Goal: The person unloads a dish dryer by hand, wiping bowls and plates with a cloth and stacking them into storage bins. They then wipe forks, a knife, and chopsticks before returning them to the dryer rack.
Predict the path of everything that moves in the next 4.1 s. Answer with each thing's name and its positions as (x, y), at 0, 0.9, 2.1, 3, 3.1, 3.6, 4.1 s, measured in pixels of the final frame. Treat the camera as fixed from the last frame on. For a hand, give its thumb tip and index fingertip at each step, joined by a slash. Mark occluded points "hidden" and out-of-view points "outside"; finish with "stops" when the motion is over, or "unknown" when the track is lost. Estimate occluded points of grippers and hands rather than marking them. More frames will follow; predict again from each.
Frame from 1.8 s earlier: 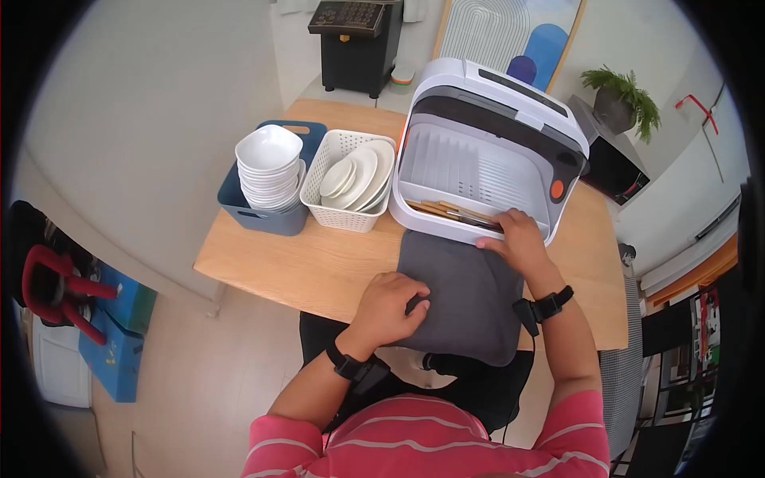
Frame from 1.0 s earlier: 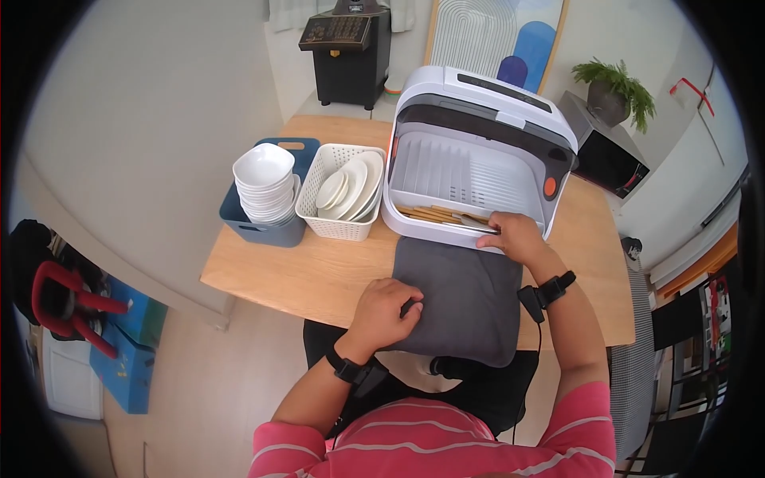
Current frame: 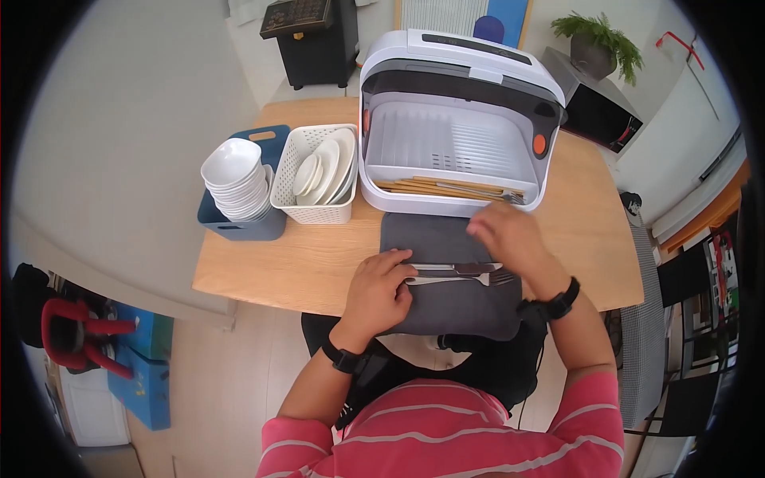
steel fork with slim handle: (482, 191) (487, 188) (507, 202) (458, 265) stops
left hand: (402, 287)/(413, 271) (401, 280)/(403, 267) (405, 280)/(414, 273) (411, 288)/(415, 270) stops
right hand: (476, 231)/(480, 222) (514, 188)/(512, 189) (522, 226)/(529, 223) (503, 219)/(510, 204) (506, 221)/(511, 206) (514, 225)/(514, 198) (510, 223)/(515, 207)

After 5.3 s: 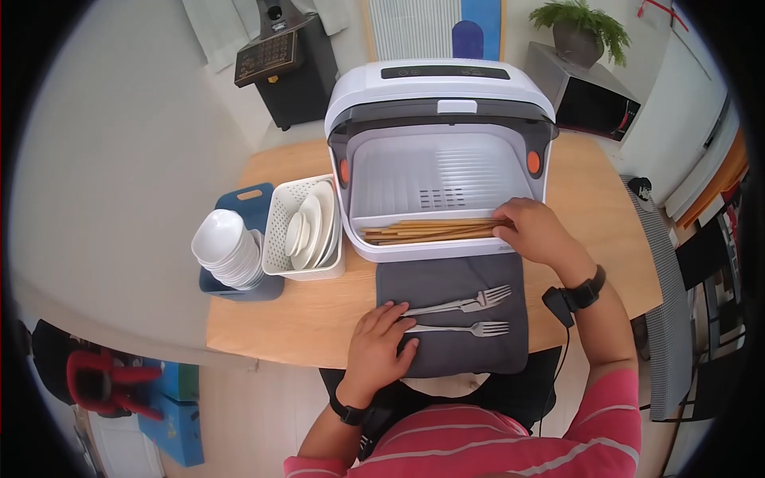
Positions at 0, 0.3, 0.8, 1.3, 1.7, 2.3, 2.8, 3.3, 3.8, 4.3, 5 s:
large bunch of wooden chopsticks: (434, 229) (425, 231) (428, 233) (428, 233) (432, 233) (440, 228) (439, 229) (454, 234) (440, 238) (430, 285) (291, 246)
right hand: (497, 233)/(499, 219) (471, 262)/(476, 224) (465, 263)/(478, 231) (468, 262)/(482, 229) (467, 261)/(486, 230) (468, 245)/(495, 229) (469, 246)/(493, 226) (480, 255)/(503, 226) (620, 266)/(635, 185) (408, 286)/(412, 265) (522, 227)/(516, 230)

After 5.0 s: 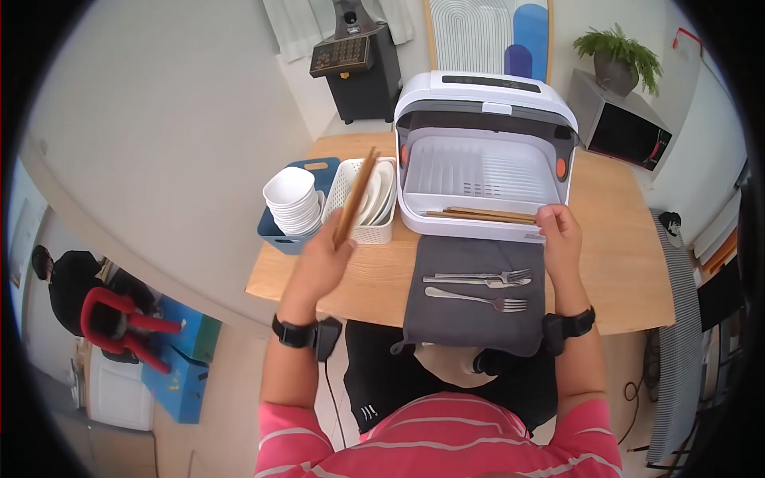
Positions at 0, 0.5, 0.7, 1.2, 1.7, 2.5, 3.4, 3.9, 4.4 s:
large bunch of wooden chopsticks: (354, 201) (347, 199) (346, 199) (332, 210) stops
small bunch of wooden chopsticks: (484, 215) (484, 215) (484, 215) (482, 217) (476, 217) (469, 215) (466, 214) (473, 206) (534, 195)
left hand: (352, 244)/(342, 210) (337, 223)/(337, 210) (334, 226)/(337, 210) (389, 262)/(392, 248) (407, 287)/(408, 282) stops
right hand: (541, 208)/(538, 213) (524, 231)/(528, 220) (510, 235)/(517, 218) (488, 239)/(508, 219) (487, 241)/(502, 219) (479, 238)/(502, 221) (481, 238)/(506, 221) (485, 227)/(510, 216) (486, 212)/(495, 227)

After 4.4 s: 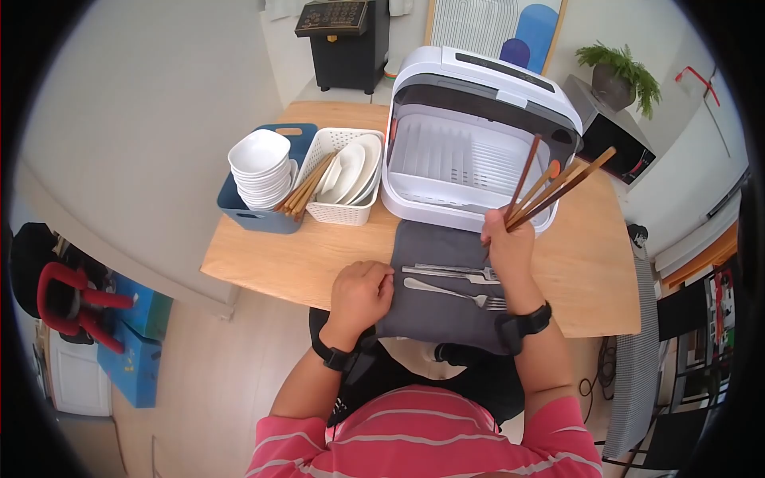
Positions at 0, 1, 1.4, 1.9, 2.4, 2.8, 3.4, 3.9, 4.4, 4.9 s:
steel knife with patterned handle: hidden hidden hidden hidden (463, 207) (463, 207) (468, 212) (462, 206) (466, 287) (452, 302)
small bunch of wooden chopsticks: (540, 197) (506, 204) (506, 214) (462, 225) (313, 177) (319, 167) (308, 186) stops
left hand: (387, 278)/(389, 273) (540, 224)/(529, 186) (544, 232)/(536, 212) (462, 246)/(467, 216) (301, 200)/(295, 196) (316, 183)/(308, 183) (394, 271)/(398, 266) (387, 271)/(390, 265) stops
right hand: (487, 207)/(491, 224) (479, 228)/(484, 211) (471, 229)/(479, 195) (462, 228)/(476, 217) (489, 232)/(497, 213) (485, 231)/(493, 209) (480, 232)/(487, 218) (491, 211)/(494, 211) (513, 289)/(512, 289) (490, 309)/(496, 304)

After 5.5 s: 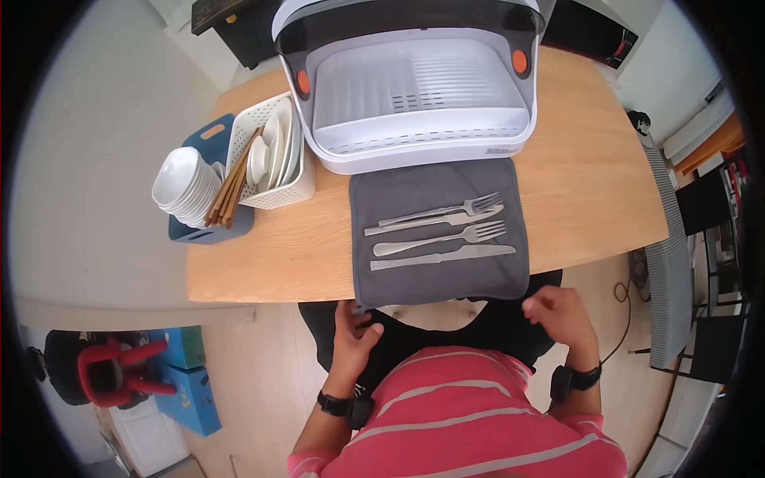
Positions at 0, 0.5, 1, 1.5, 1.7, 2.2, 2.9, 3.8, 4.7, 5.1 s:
dark gray cloth: (439, 233) (444, 232) (440, 212) (434, 203) (434, 202) (437, 203) (439, 217) (439, 231) stops
steel fork with slim handle: (441, 210) (441, 210) (441, 210) (441, 210) (441, 210) (441, 210) (441, 210) (441, 210) (437, 230) (439, 233)
left hand: (374, 321)/(358, 299) (364, 308)/(383, 302) (434, 267)/(415, 227) (427, 237)/(407, 199) (428, 244)/(406, 204) (426, 250)/(404, 210) (417, 300)/(423, 287) (388, 333)/(388, 324) (375, 271)/(353, 235) (375, 272)/(352, 236)
right hand: (528, 304)/(533, 303) (530, 269)/(514, 278) (452, 270)/(464, 223) (440, 236)/(459, 188) (443, 254)/(466, 204) (449, 272)/(465, 222) (521, 216)/(528, 196) (520, 260)/(522, 252) (441, 255)/(437, 229) (445, 251)/(437, 233)

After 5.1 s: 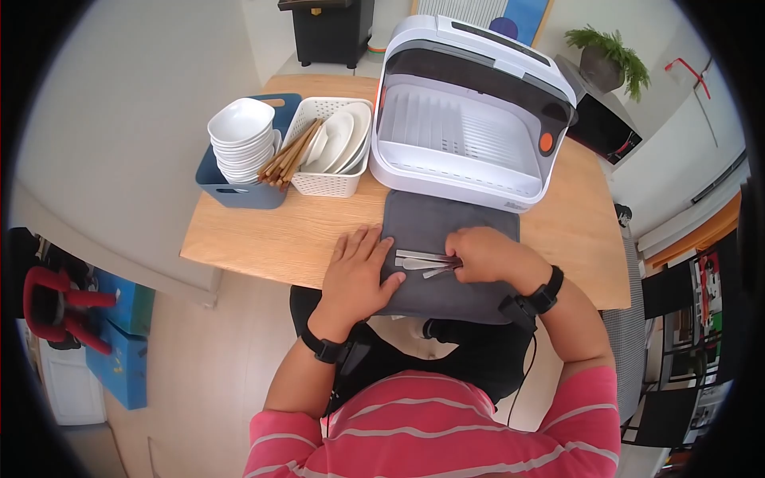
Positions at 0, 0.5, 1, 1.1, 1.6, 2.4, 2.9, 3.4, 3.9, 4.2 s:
plain steel table knife: (448, 258) (452, 259) (474, 241) (488, 207) (468, 170) (470, 179) (476, 180) (475, 180) (468, 178) (467, 177)
steel fork with rounded handle: (452, 263) (461, 263) (479, 246) (494, 214) (472, 172) (474, 178) stops
steel fork with slim handle: (452, 259) (456, 259) (477, 240) (490, 204) (471, 167) (472, 177) (477, 180) (476, 180) stops
steel knife with patterned handle: (458, 265) (458, 263) (474, 244) (488, 210) (468, 173) (470, 180) (476, 182) (476, 183) (470, 181) (469, 180)
right hand: (459, 272)/(455, 257) (465, 266)/(456, 256) (486, 249)/(481, 237) (498, 221)/(493, 209) (477, 181)/(472, 171) (474, 175)/(477, 176) (518, 177)/(523, 176) (519, 193)/(530, 183) (523, 189)/(527, 183) (524, 187)/(522, 185)

